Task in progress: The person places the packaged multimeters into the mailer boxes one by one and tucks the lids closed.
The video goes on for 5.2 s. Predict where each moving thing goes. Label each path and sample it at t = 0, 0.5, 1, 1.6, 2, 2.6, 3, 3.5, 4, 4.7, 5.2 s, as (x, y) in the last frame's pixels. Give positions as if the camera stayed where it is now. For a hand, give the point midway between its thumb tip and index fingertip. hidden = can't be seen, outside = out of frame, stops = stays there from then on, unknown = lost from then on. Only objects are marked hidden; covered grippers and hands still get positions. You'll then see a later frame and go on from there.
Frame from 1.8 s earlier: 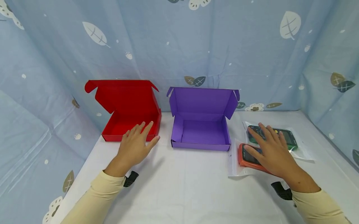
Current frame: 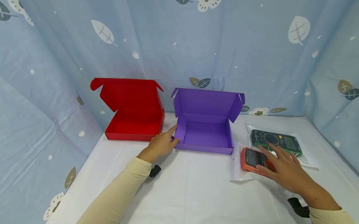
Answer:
purple mailer box: (205, 125) (205, 125) (205, 127) (204, 128) (203, 132) (202, 139) stops
left hand: (177, 132) (177, 133) (176, 136) (175, 139) (173, 142) (170, 152) (169, 156) stops
right hand: (257, 158) (260, 162) (259, 167) unknown

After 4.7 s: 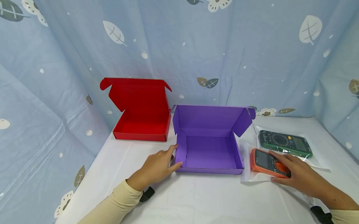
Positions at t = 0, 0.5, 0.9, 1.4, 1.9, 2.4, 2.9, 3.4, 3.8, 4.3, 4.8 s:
purple mailer box: (210, 142) (211, 142) (211, 142) (211, 142) (211, 141) (208, 141) (207, 130) (210, 129) stops
orange multimeter in a plastic bag: (273, 164) (278, 163) (280, 163) (275, 164) (262, 159) (248, 156) (237, 153) (228, 151) (223, 151) (219, 148) (215, 149)
right hand: (271, 168) (277, 167) (279, 166) (273, 168) (258, 162) (243, 158) (232, 155) (224, 154) (218, 152) (214, 149) (210, 150)

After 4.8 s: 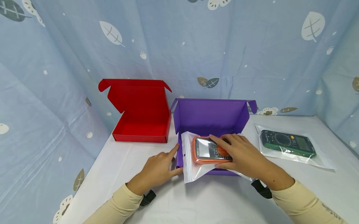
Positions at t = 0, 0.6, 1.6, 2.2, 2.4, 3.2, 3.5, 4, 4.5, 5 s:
orange multimeter in a plastic bag: (217, 151) (214, 147) (211, 144) (210, 145) (210, 145) (210, 147) (210, 148) (209, 148) (210, 148) (213, 149)
right hand: (212, 152) (209, 149) (206, 145) (206, 147) (206, 147) (205, 149) (205, 150) (205, 150) (205, 150) (215, 144)

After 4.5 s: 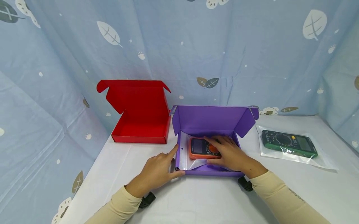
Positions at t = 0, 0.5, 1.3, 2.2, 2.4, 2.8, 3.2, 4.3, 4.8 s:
left hand: (180, 160) (180, 160) (180, 160) (180, 159) (178, 154) (168, 135) (164, 127) (169, 126) (172, 128)
right hand: (205, 151) (215, 146) (252, 129) (259, 121) (258, 121) (258, 121) (257, 122) (251, 125) (246, 126)

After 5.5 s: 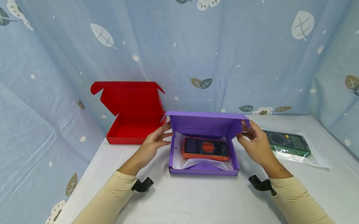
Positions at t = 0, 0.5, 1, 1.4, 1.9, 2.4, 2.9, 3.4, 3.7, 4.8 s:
purple mailer box: (204, 133) (204, 132) (204, 132) (204, 132) (204, 133) (204, 139) (204, 145) (204, 149) (204, 150) (202, 152)
left hand: (167, 131) (165, 132) (163, 132) (163, 132) (161, 133) (162, 135) (162, 136) (166, 135) (168, 137) (173, 147)
right hand: (237, 128) (236, 128) (236, 129) (236, 131) (240, 130) (241, 130) (240, 133) (238, 136) (235, 139) (229, 147)

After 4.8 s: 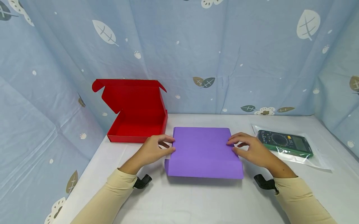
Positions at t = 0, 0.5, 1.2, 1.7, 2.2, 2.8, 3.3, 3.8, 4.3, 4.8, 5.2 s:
left hand: (174, 146) (174, 148) (175, 150) (175, 151) (175, 153) (185, 157) (186, 166) (183, 169) (182, 173) (180, 174) (179, 172)
right hand: (230, 147) (229, 150) (228, 152) stops

